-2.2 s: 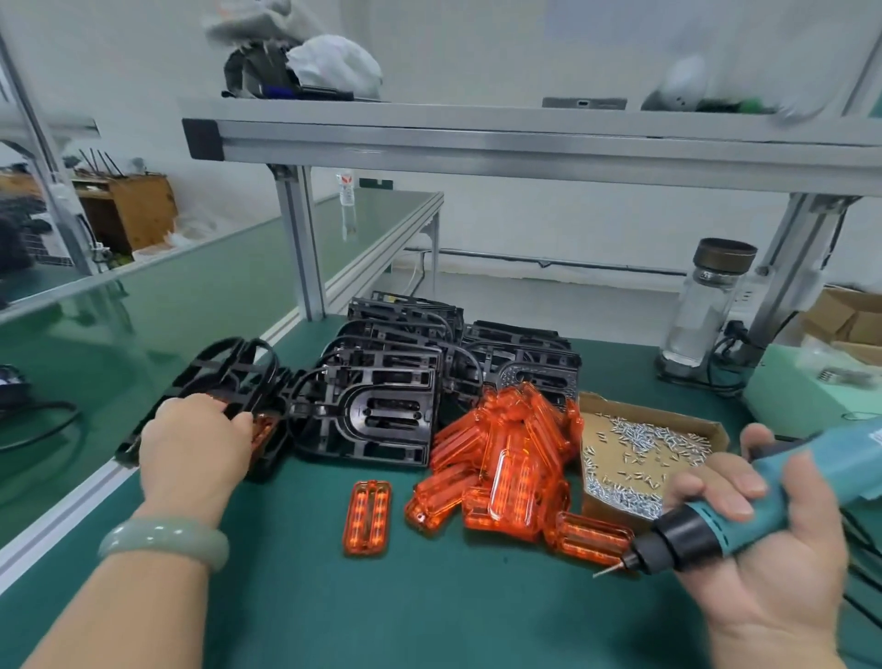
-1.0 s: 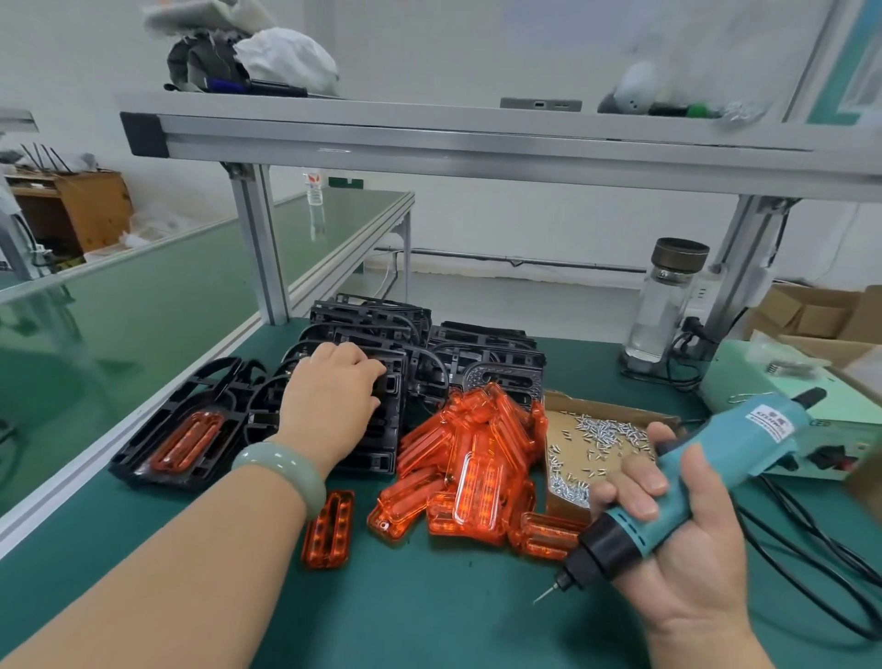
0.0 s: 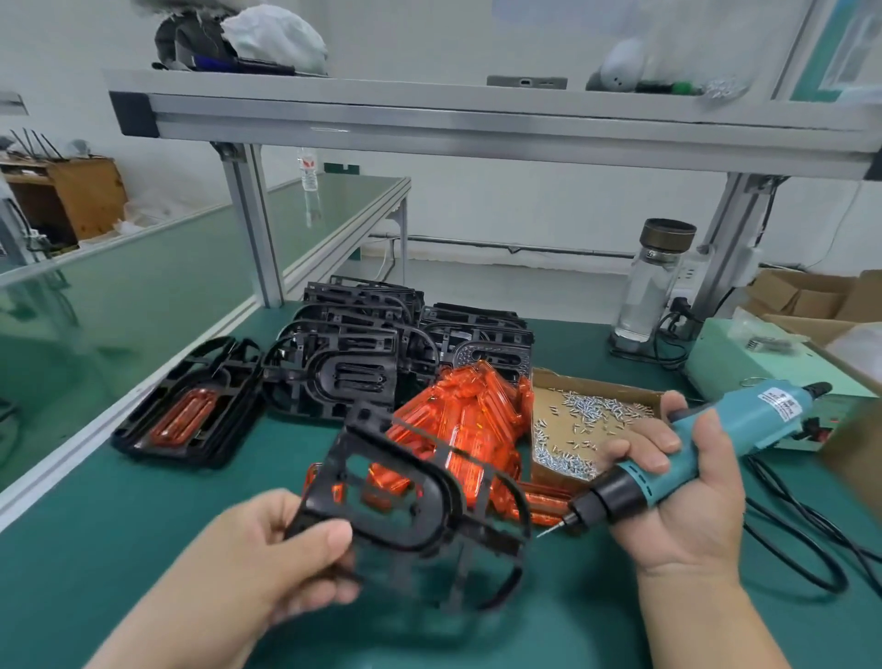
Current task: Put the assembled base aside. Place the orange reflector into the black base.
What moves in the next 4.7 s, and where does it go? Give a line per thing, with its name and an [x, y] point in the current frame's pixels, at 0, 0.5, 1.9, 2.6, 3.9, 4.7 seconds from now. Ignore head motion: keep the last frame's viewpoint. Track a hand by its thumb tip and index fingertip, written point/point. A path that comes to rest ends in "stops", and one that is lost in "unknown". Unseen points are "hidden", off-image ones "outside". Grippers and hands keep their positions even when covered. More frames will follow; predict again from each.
teal electric screwdriver: [689, 452] [706, 456] [675, 455] [674, 456] [681, 455] [693, 454]
black plastic base: [413, 510] [424, 601] [520, 578] stops
orange reflector: [320, 483] [320, 483] [339, 485] [406, 477] [433, 566] [460, 578]
left hand: [346, 544]/[321, 536] [363, 585]/[353, 524] [343, 478]/[336, 470] [394, 465]/[406, 451] [431, 551]/[443, 543] [499, 666]/[487, 567]
right hand: [698, 409]/[673, 401] [711, 410]/[686, 402] [676, 414]/[651, 405] [676, 414]/[651, 404] [677, 412]/[652, 402] [700, 411]/[673, 401]

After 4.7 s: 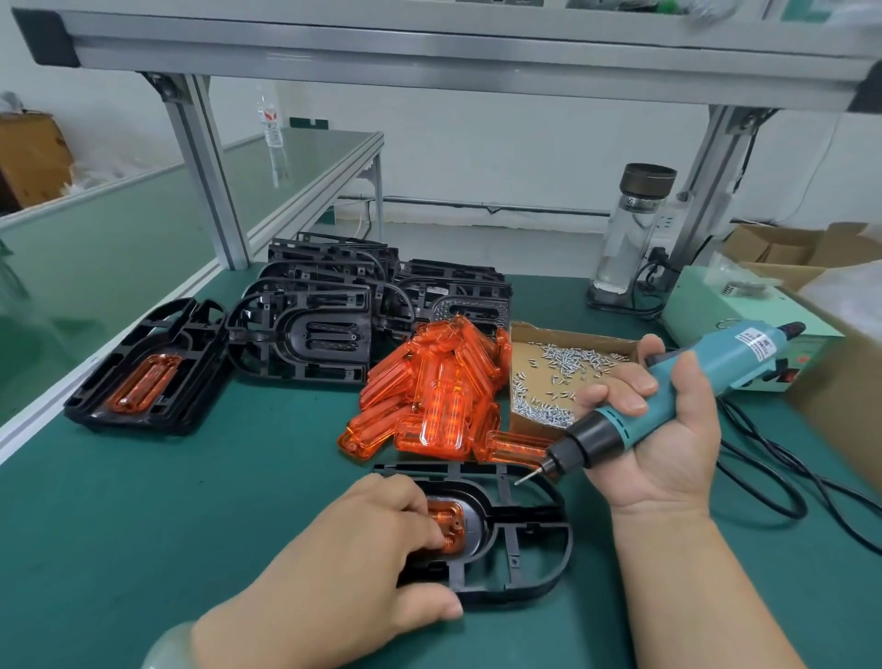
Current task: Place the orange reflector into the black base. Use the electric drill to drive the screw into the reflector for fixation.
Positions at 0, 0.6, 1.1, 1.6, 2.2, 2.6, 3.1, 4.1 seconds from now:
teal electric screwdriver: [668, 395] [689, 385] [680, 380] [662, 384] [639, 389] [650, 387] [634, 404] [645, 408]
small silver screw: hidden hidden hidden hidden hidden [443, 432] [463, 445] [468, 445]
left hand: [479, 605]/[466, 514] [508, 385]/[521, 375] [545, 396]/[535, 407] [558, 376]/[564, 385] [400, 418]/[417, 396] [429, 432]/[447, 429] [455, 446]/[472, 439] [460, 436]/[468, 463]
right hand: [676, 351]/[651, 343] [706, 345]/[670, 336] [706, 351]/[653, 331] [691, 352]/[638, 332] [640, 350]/[620, 341] [656, 330]/[640, 337] [638, 348]/[622, 357] [659, 354]/[633, 359]

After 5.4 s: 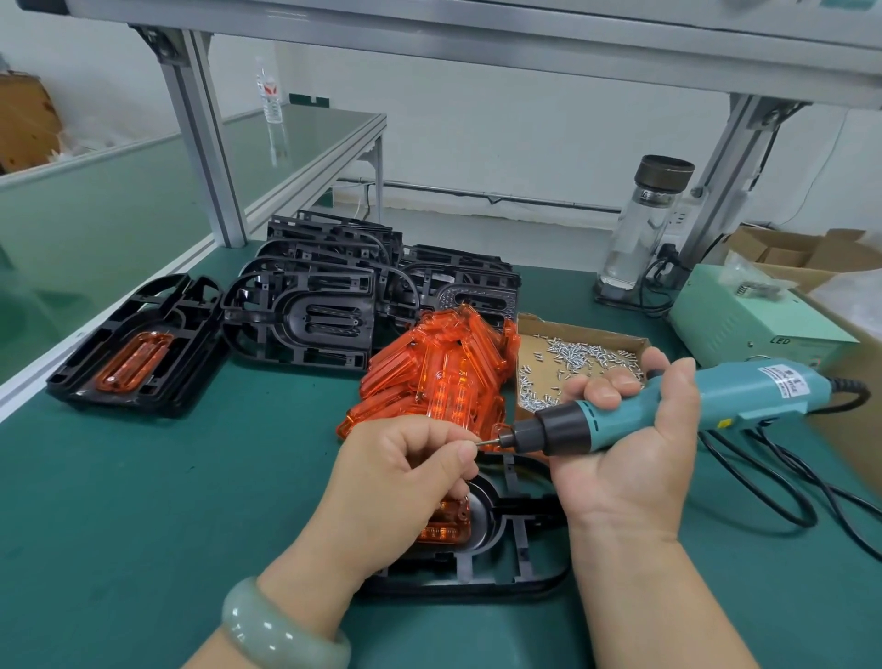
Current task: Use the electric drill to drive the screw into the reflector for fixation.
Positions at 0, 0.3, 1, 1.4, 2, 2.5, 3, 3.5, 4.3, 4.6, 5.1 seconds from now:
teal electric screwdriver: [664, 410] [672, 410] [682, 375] [652, 358] [642, 347] [631, 336] [635, 342] [621, 338] [692, 364] [708, 381] [701, 383]
small silver screw: [478, 443] [473, 447] [497, 496] [489, 514] stops
left hand: [467, 447]/[481, 457] [462, 445]/[469, 423] [474, 506]/[485, 494] [471, 506]/[481, 493] [472, 503]/[484, 490] [474, 503]/[483, 491] [475, 503]/[484, 488] [475, 501]/[482, 491] [475, 493]/[485, 484] [485, 444]/[499, 443] [542, 381]/[551, 385]
right hand: [673, 354]/[651, 357] [687, 357]/[660, 356] [633, 338]/[628, 344] [593, 340]/[588, 339] [571, 342]/[566, 336] [550, 345]/[547, 328] [539, 361]/[557, 349] [531, 364]/[539, 330] [643, 339]/[623, 324] [671, 350]/[657, 337] [675, 348]/[656, 336]

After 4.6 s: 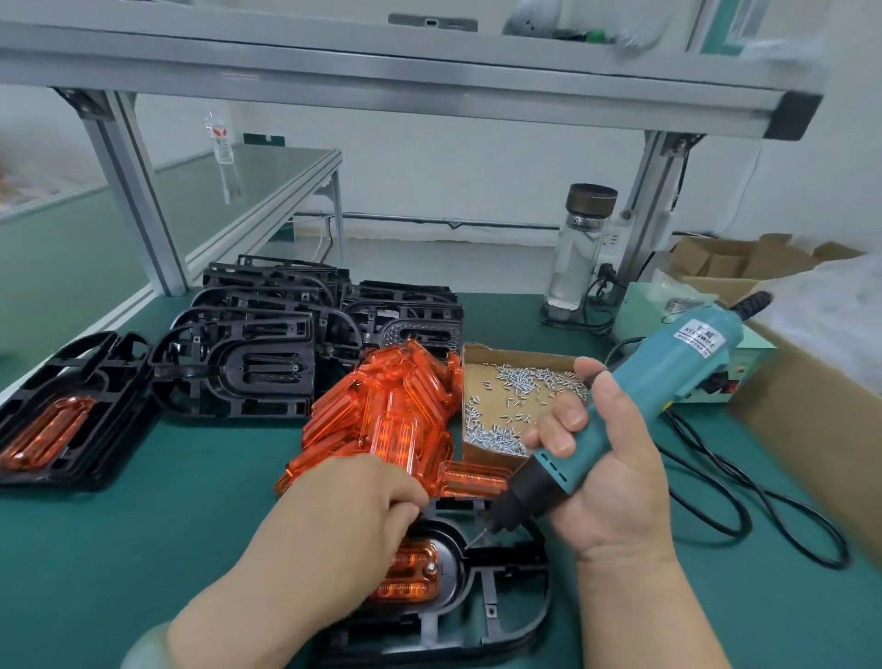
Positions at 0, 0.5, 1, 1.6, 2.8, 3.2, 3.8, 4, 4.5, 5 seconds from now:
teal electric screwdriver: [627, 407] [623, 408] [622, 408] [623, 411] [593, 433] [589, 434] [593, 429] [591, 430] [595, 430] [611, 431]
left hand: [424, 489]/[440, 485] [488, 412]/[499, 415] [489, 402]/[496, 409] [506, 388]/[512, 404] [413, 482]/[427, 476] [416, 483]/[429, 481] [417, 478]/[421, 518] [419, 476]/[424, 518] [411, 482]/[424, 476] [356, 529]/[360, 526]
right hand: [591, 379]/[578, 366] [596, 376]/[579, 364] [598, 375]/[580, 365] [603, 376]/[583, 364] [588, 377]/[578, 385] [586, 381]/[574, 386] [587, 377]/[575, 380] [586, 379]/[572, 382] [590, 379]/[575, 384] [608, 377]/[596, 385]

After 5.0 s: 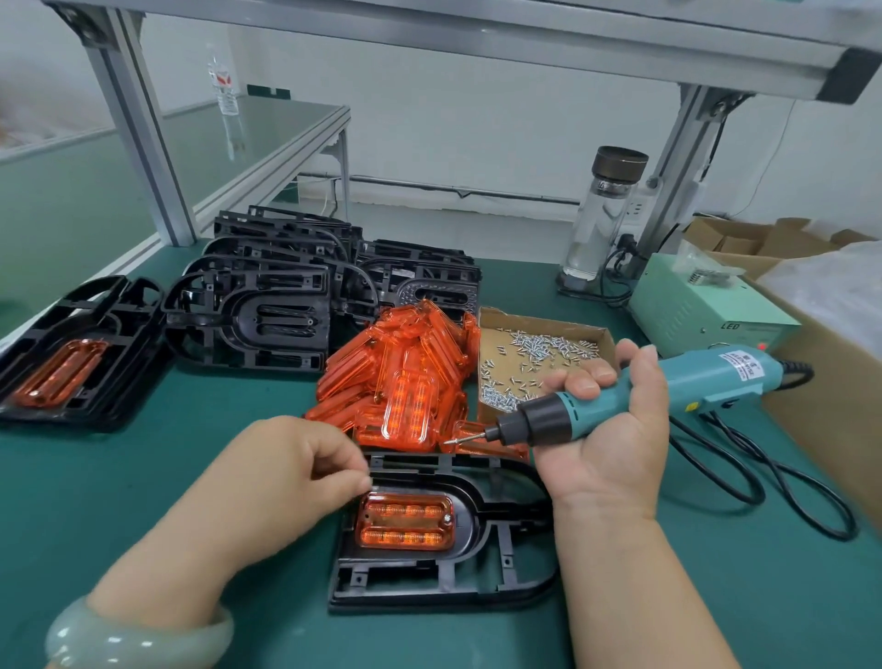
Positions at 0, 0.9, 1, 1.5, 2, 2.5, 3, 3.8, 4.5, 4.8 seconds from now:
teal electric screwdriver: [637, 395] [619, 378] [610, 374] [590, 367] [579, 364] [565, 349] [544, 335] [524, 339] [538, 340] [537, 343]
black plastic base: [441, 532] [468, 537] [460, 546] stops
orange reflector: [405, 521] [443, 524] [447, 533] stops
small silver screw: [446, 521] [484, 521] [487, 527] [487, 527] [487, 527] [487, 527] hidden hidden hidden hidden
small silver screw: [451, 441] [437, 484] [430, 492] [420, 516] [415, 523] [411, 525] [406, 528] stops
left hand: [373, 479]/[378, 476] [412, 548]/[410, 496] [417, 545]/[409, 500] [421, 553]/[407, 509] [421, 553]/[408, 509] [423, 553]/[407, 511] [424, 550]/[427, 504] [427, 551]/[417, 514] stops
right hand: [639, 340]/[624, 348] [593, 332]/[586, 340] [580, 336]/[573, 337] [541, 339]/[541, 337] [521, 341]/[522, 338] [495, 346]/[497, 331] [454, 359]/[451, 325] [428, 382]/[437, 352] [453, 371]/[447, 333] [454, 364]/[445, 328]

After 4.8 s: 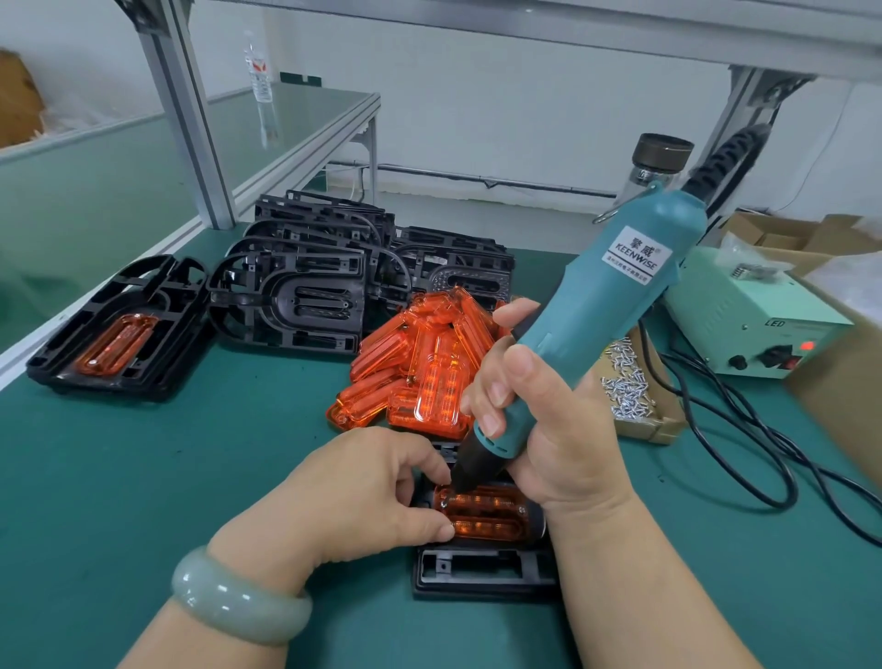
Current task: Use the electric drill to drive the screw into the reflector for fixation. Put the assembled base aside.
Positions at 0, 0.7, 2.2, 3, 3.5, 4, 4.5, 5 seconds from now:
teal electric screwdriver: [582, 328] [588, 327] hidden hidden [625, 383] [634, 372] [632, 359] [641, 370]
black plastic base: [489, 528] [489, 528] hidden hidden [109, 271] [60, 270] stops
orange reflector: [480, 515] [480, 515] hidden hidden [131, 306] [105, 324] [105, 324] hidden
black plastic base: [289, 297] [289, 297] [289, 297] [289, 297] [289, 297] [320, 304] [329, 279] [324, 213]

